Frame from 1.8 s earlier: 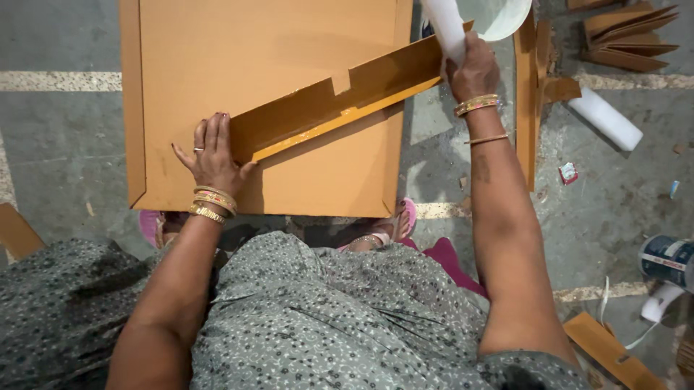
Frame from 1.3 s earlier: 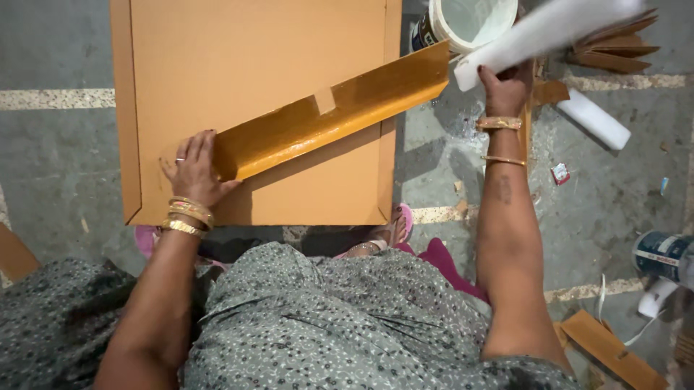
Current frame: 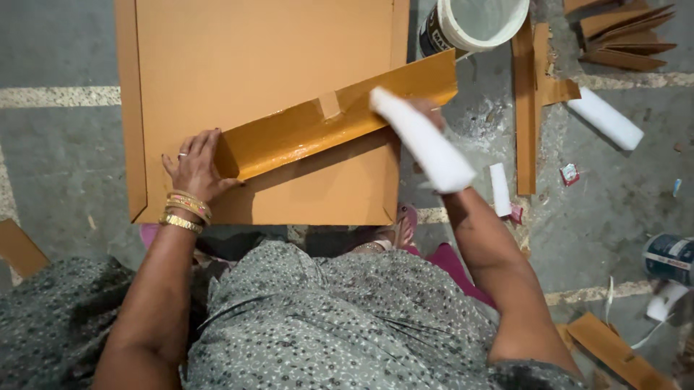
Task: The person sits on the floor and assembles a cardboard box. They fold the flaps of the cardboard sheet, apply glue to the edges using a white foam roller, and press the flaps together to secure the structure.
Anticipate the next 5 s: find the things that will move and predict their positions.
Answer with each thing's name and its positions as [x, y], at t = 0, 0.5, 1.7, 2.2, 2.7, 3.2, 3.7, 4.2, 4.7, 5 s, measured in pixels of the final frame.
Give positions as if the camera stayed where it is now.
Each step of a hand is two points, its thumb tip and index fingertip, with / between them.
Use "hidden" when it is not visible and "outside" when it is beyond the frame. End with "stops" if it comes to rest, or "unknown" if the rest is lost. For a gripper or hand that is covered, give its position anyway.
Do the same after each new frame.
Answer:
long folded notched cardboard strip: [335, 119] [332, 116] [327, 119] [320, 117] [311, 122] [317, 118] [320, 117] [312, 115] [315, 98] [304, 106]
long white foam glue applicator: [423, 141] [477, 77] [448, 54] [307, 105] [245, 124] [461, 72] [418, 87] [362, 121] [300, 150] [301, 150]
left hand: [238, 186]/[215, 131] [242, 187]/[215, 133] [243, 183]/[209, 136] [238, 180]/[202, 136] [245, 173]/[208, 132] [247, 188]/[212, 139] [249, 184]/[216, 138] [251, 180]/[213, 134] [205, 133]/[219, 146] [172, 140]/[211, 141]
right hand: [389, 108]/[388, 116] [432, 78]/[447, 66] [399, 100]/[404, 79] [303, 143]/[304, 130] [248, 166]/[247, 139] [410, 78]/[425, 67] [378, 88]/[394, 74] [321, 130]/[333, 117] [267, 158]/[273, 144] [267, 157]/[276, 141]

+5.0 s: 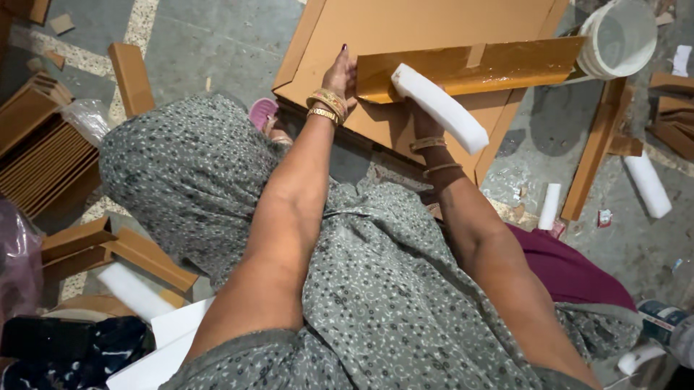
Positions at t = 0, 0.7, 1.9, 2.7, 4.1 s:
long white foam glue applicator: [441, 106] [426, 96] [436, 79] [546, 60] [469, 82]
left hand: [345, 45]/[368, 63] [358, 68]/[368, 60] [402, 108]/[373, 58] [401, 110]/[377, 62] [395, 111]/[369, 68]
right hand: [410, 99]/[421, 89] [388, 94]/[398, 85] [406, 88]/[409, 83] [499, 75]/[518, 72] [433, 86]/[435, 88]

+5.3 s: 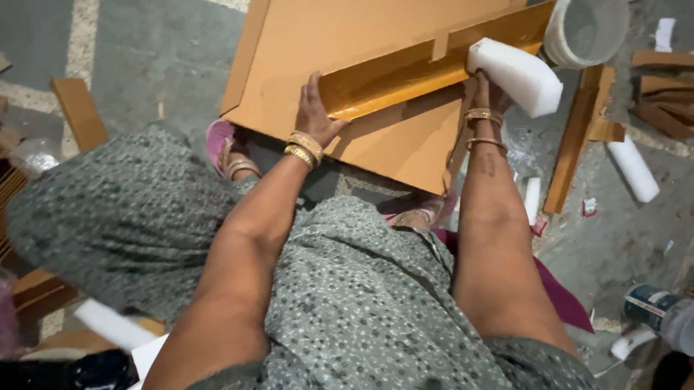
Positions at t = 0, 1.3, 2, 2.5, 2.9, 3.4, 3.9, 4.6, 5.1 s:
long folded notched cardboard strip: [439, 64] [409, 81] [397, 79] [400, 89] [400, 98] [404, 117] [404, 117] [413, 116] [412, 112]
long white foam glue applicator: [516, 74] [534, 201] [492, 176] stops
left hand: [349, 121]/[317, 72] [318, 138]/[286, 96] [310, 142]/[277, 102] [314, 142]/[292, 101] [313, 139]/[286, 91] [312, 136]/[284, 84] [354, 111]/[351, 83] [357, 115]/[354, 87] [363, 111]/[363, 86]
right hand: [479, 69]/[493, 60] [525, 166]/[501, 161] [435, 92]/[445, 88] [363, 133]/[365, 74] [366, 138]/[368, 80] [366, 142]/[371, 93] [357, 110]/[373, 82] [363, 108]/[374, 90] [368, 105]/[371, 89]

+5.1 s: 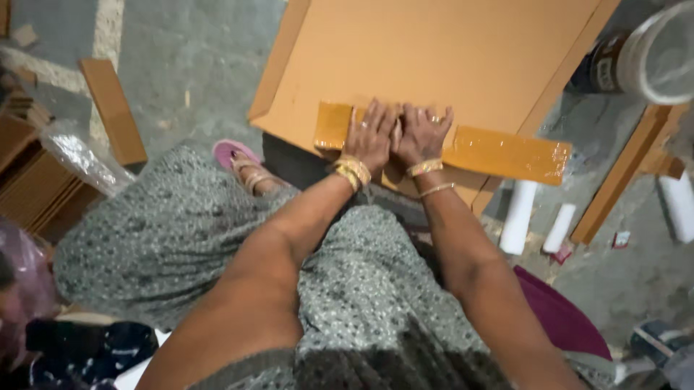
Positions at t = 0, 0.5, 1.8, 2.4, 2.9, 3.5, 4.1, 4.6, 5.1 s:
long folded notched cardboard strip: [442, 144] [433, 145] [425, 158] [424, 169] [432, 148] [421, 171] [423, 164] [421, 156] [425, 156]
left hand: [390, 134]/[395, 108] [389, 130]/[390, 102] [371, 143]/[386, 109] [373, 149]/[384, 119] [404, 137]/[410, 106] [391, 159]/[399, 129] [394, 153]/[401, 123] [392, 148]/[399, 120] [397, 144]/[404, 116]
right hand: [396, 128]/[403, 112] [390, 124]/[398, 104] [437, 144]/[468, 118] [412, 153]/[443, 131] [419, 140]/[448, 114] [439, 159]/[483, 128] [503, 167]/[544, 150] [490, 148]/[529, 120] [453, 150]/[493, 121]

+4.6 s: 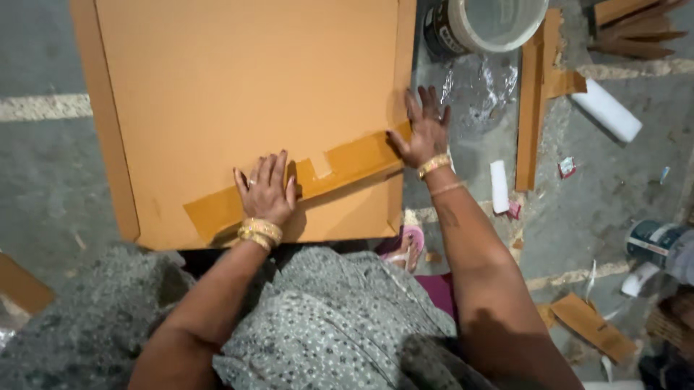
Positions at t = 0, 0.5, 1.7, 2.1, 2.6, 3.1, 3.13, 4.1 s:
long folded notched cardboard strip: [324, 173] [327, 173] [303, 173] [302, 164] [293, 176] [286, 168] [287, 171] [297, 180]
left hand: [293, 180]/[283, 152] [297, 173]/[286, 146] [293, 175]/[282, 142] [298, 167]/[285, 134] [310, 187]/[290, 144] [344, 191]/[339, 140] [345, 192]/[339, 142] [393, 141]/[391, 141]
right hand: [388, 133]/[409, 90] [349, 155]/[368, 112] [362, 152]/[381, 116] [366, 138]/[380, 106] [430, 147]/[437, 119] [421, 150]/[425, 129] [419, 152]/[423, 130] [417, 160]/[423, 149]

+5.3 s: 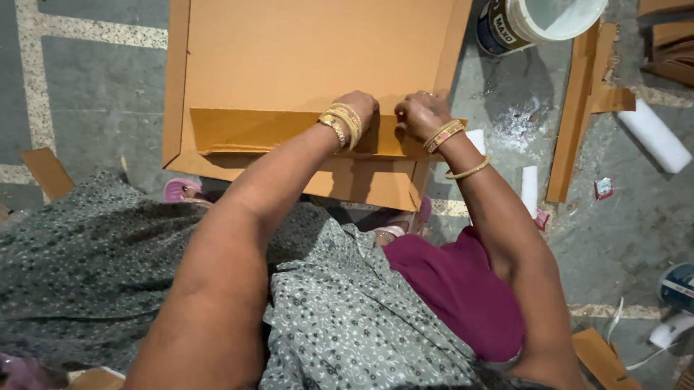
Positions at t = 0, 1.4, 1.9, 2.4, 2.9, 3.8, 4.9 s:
long folded notched cardboard strip: [331, 134] [339, 127] [360, 135] [332, 119] [345, 113] [354, 117] [354, 118]
left hand: [362, 120]/[369, 119] [362, 99]/[363, 75] [245, 111]/[243, 95] [209, 112]/[199, 94] [225, 89]/[223, 92] [233, 95]/[234, 91] [238, 92]/[241, 91]
right hand: [401, 126]/[400, 117] [403, 131]/[406, 116] [405, 119]/[400, 98] [290, 107]/[291, 95] [330, 109]/[342, 78] [272, 101]/[276, 95] [273, 99]/[275, 96]

